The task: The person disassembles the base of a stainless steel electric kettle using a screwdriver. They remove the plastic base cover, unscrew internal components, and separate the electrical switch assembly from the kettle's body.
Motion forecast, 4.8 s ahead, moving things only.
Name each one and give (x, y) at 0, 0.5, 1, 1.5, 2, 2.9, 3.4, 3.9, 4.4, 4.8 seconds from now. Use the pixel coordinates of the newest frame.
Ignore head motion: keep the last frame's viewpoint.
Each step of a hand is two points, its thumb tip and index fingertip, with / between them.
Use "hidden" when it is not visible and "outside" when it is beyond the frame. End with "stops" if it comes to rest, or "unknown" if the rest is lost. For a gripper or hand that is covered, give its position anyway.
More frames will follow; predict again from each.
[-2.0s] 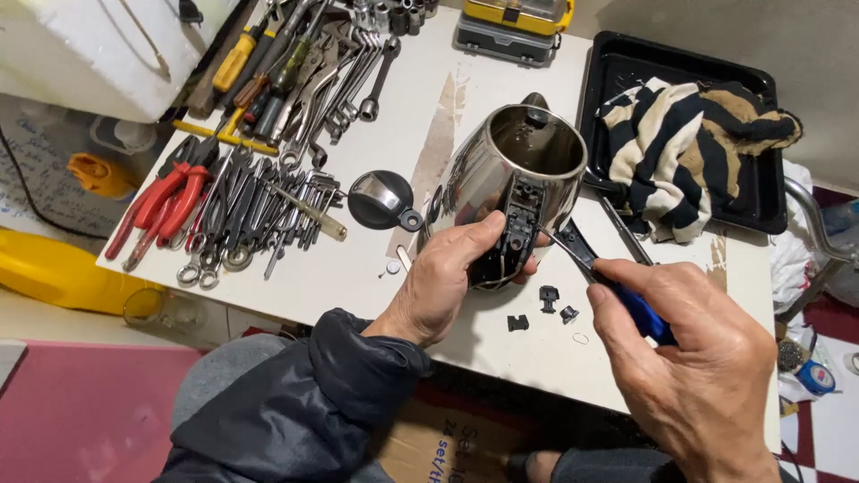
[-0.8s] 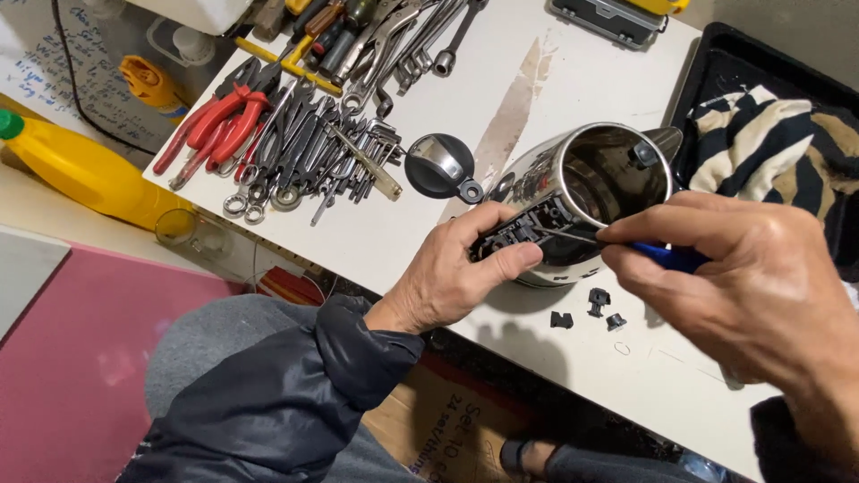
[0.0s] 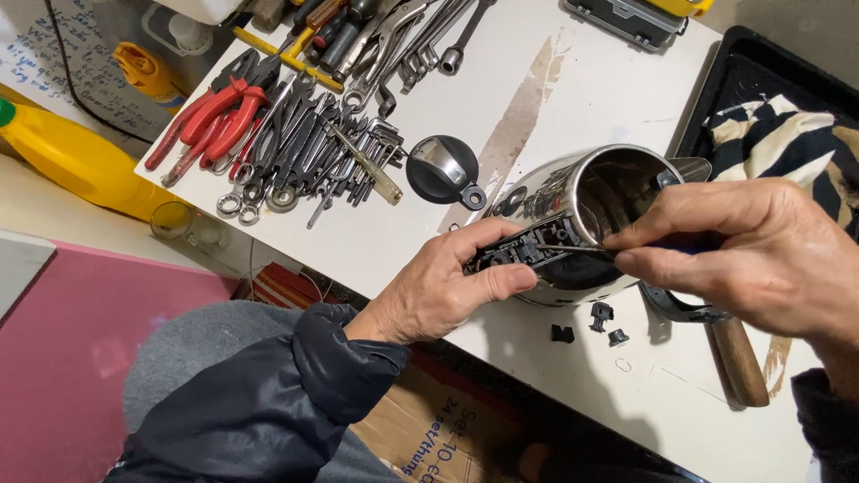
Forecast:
blue-handled screwdriver: (642, 247) (643, 261) (639, 253) (608, 248) (638, 260) (630, 257) (634, 233) (638, 241) (626, 250) (635, 251)
left hand: (530, 272)/(544, 240) (529, 275)/(536, 239) (528, 274)/(539, 240) (527, 275)/(534, 248) (528, 273)/(533, 246) (528, 279)/(532, 221) stops
right hand: (621, 261)/(607, 255) (627, 277)/(610, 257) (621, 252)/(611, 239) (626, 253)/(618, 246) (624, 269)/(612, 250) (606, 265)/(606, 245) (602, 246)/(595, 235) (605, 256)/(599, 239) (597, 241)/(598, 248) (600, 266)/(600, 257)

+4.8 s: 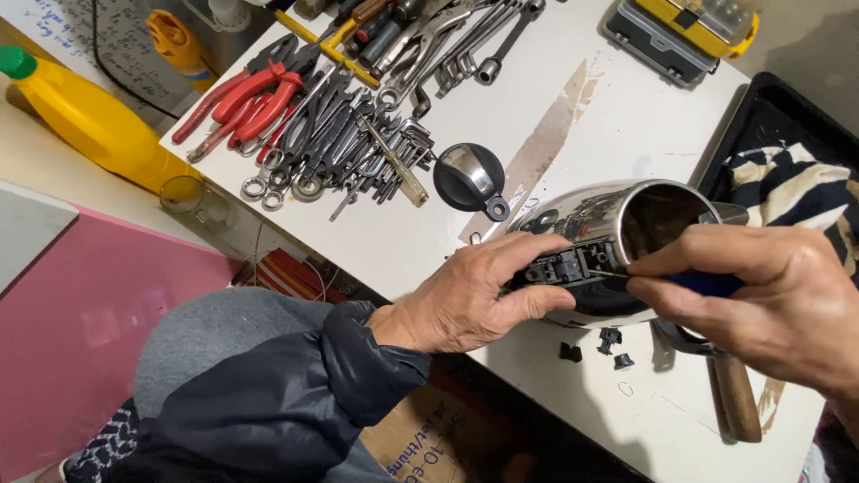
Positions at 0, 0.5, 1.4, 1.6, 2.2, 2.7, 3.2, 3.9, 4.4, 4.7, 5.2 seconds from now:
stainless steel electric kettle: (613, 241) (607, 239) (633, 248) (637, 250) (631, 299) (660, 291) (657, 283) (637, 283) (621, 284) (657, 293) (657, 293)
blue-handled screwdriver: (668, 280) (655, 276) (661, 280) (655, 276) (631, 269) (635, 286) (638, 286) (644, 273) (615, 255) (624, 276) (569, 311)
black switch assembly with wires: (556, 268) (558, 270) (569, 267) (568, 271) (560, 267) (571, 273) (546, 277) (492, 240) (485, 239) (484, 239) (471, 235)
left hand: (563, 300)/(569, 239) (564, 299)/(574, 242) (573, 289)/(578, 239) (582, 293)/(583, 247) (568, 286)/(572, 246) (579, 292)/(586, 255) (553, 293)/(563, 256) (480, 241)/(498, 213) (472, 242)/(495, 213) (472, 244)/(495, 212) (460, 241)/(479, 214)
right hand: (632, 291)/(632, 281) (611, 270)/(609, 275) (624, 268)/(634, 285) (604, 289)/(597, 284) (602, 279)/(608, 253) (607, 313)/(622, 246) (608, 311)/(626, 249) (598, 320)/(622, 228) (627, 266)/(657, 264) (629, 289)/(639, 275) (564, 330)/(557, 300)

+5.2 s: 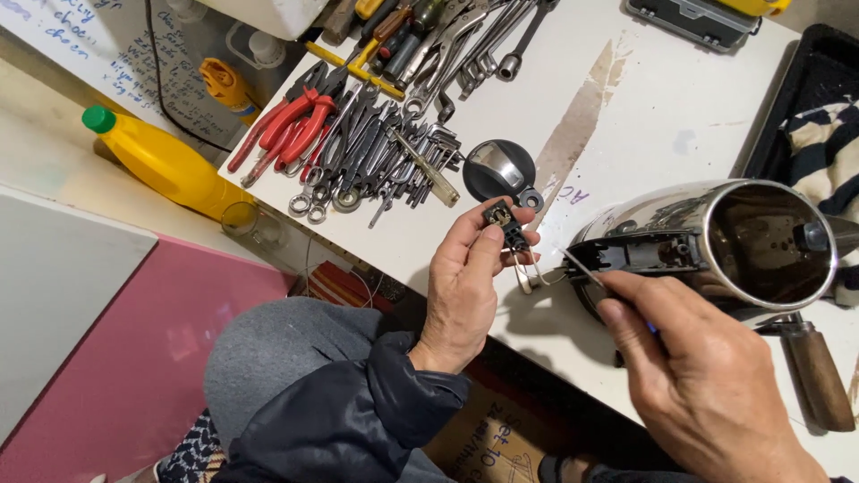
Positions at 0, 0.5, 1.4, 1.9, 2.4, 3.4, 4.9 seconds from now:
stainless steel electric kettle: (698, 255) (698, 255) (698, 255) (698, 255) (701, 216) (726, 202) (726, 202)
blue-handled screwdriver: (611, 290) (613, 305) (649, 322) (766, 323) (752, 246) (617, 278) (649, 289)
black switch assembly with wires: (505, 224) (499, 225) (515, 223) (508, 219) (519, 225) (541, 225) (583, 256)
left hand: (494, 231)/(511, 204) (496, 224)/(513, 215) (503, 228)/(529, 201) (497, 226)/(520, 200) (511, 228)/(531, 205) (533, 234)/(547, 207) (579, 276)/(584, 232)
right hand: (607, 309)/(597, 280) (611, 322)/(600, 296) (624, 327)/(623, 303) (694, 304)/(782, 261) (708, 249)/(750, 233) (620, 296)/(614, 297) (602, 275)/(589, 268)

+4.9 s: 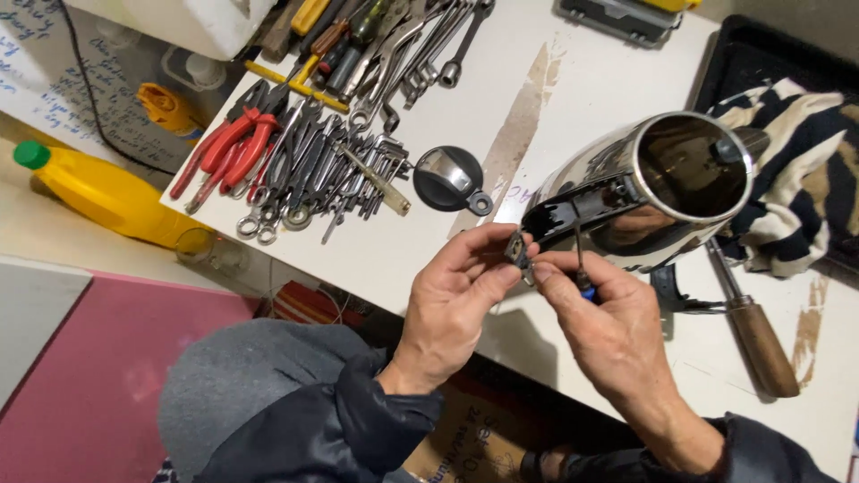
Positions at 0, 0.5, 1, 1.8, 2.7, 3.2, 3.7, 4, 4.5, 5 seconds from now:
stainless steel electric kettle: (647, 188) (647, 188) (642, 196) (629, 184) stops
blue-handled screwdriver: (584, 279) (611, 306) (631, 286) (677, 296) (771, 284) (776, 288) (759, 339) (766, 339) (762, 306) (739, 299)
black switch assembly with wires: (519, 254) (541, 273) (564, 274) (634, 258) (653, 253) (660, 257) (631, 311) (573, 326) (568, 336) (568, 353)
left hand: (514, 273)/(516, 230) (542, 296)/(524, 237) (549, 228)/(559, 198) (600, 269)/(600, 246) (640, 310)/(624, 246) (637, 304)/(611, 241) (637, 336)/(620, 316) (571, 342)/(558, 318) (558, 344)/(526, 344) (574, 378)/(537, 331)
right hand: (540, 269)/(529, 264) (568, 287)/(566, 273) (586, 277)/(586, 276) (642, 250)/(638, 243) (664, 245)/(662, 234) (677, 247)/(672, 241) (635, 303)/(628, 281) (710, 273)/(704, 273) (711, 293)/(700, 253) (706, 309)/(689, 268)

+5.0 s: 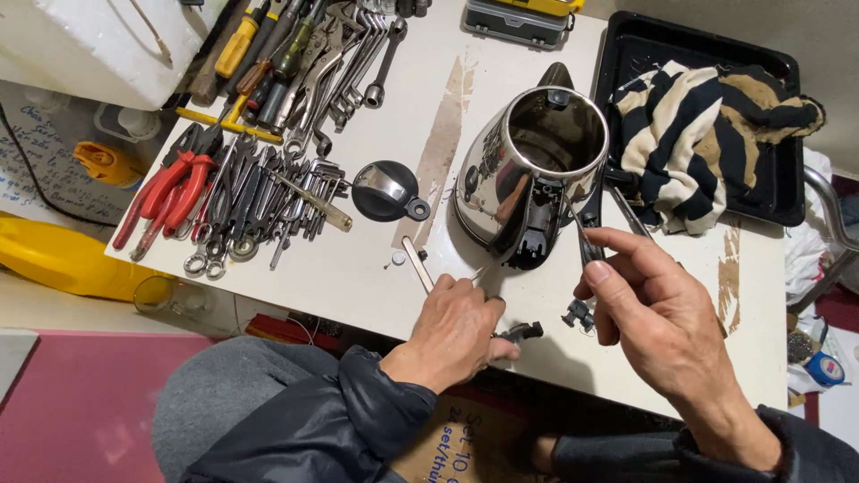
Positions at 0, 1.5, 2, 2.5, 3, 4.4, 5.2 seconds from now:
blue-handled screwdriver: (591, 252) (548, 300) stops
black switch assembly with wires: (507, 334) (481, 381) (481, 381) (514, 335) (554, 277) (549, 282) (558, 282)
left hand: (521, 358)/(483, 320) (528, 266)/(507, 237) (533, 254)/(524, 250) (522, 259)/(523, 247) (524, 317)/(535, 282) (537, 303)/(531, 318) (541, 305)/(526, 326)
right hand: (595, 270)/(582, 237) (546, 276)/(557, 259) (476, 400)/(483, 349) (478, 359)/(480, 389) (549, 291)/(548, 255) (553, 283)/(563, 279) (554, 278)/(567, 274)

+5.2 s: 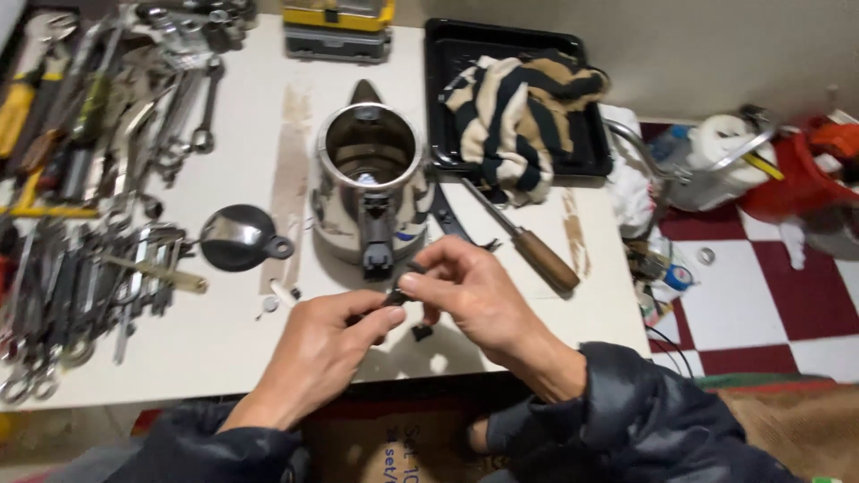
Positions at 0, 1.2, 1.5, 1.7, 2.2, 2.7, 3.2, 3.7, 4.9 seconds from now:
left hand: (400, 310)/(394, 334) (388, 315)/(393, 319) (395, 306)/(395, 312) (404, 302)/(411, 296) (394, 297)/(405, 294) (385, 298)/(398, 300) (389, 301)/(399, 307) (387, 302)/(401, 307) (388, 297)/(397, 295)
right hand: (402, 282)/(416, 275) (410, 284)/(418, 284) (408, 271)/(420, 273) (421, 272)/(420, 265) (426, 264)/(427, 255) (411, 268)/(413, 261) (411, 275)/(411, 263) (411, 272)/(409, 261) (413, 268)/(411, 261)

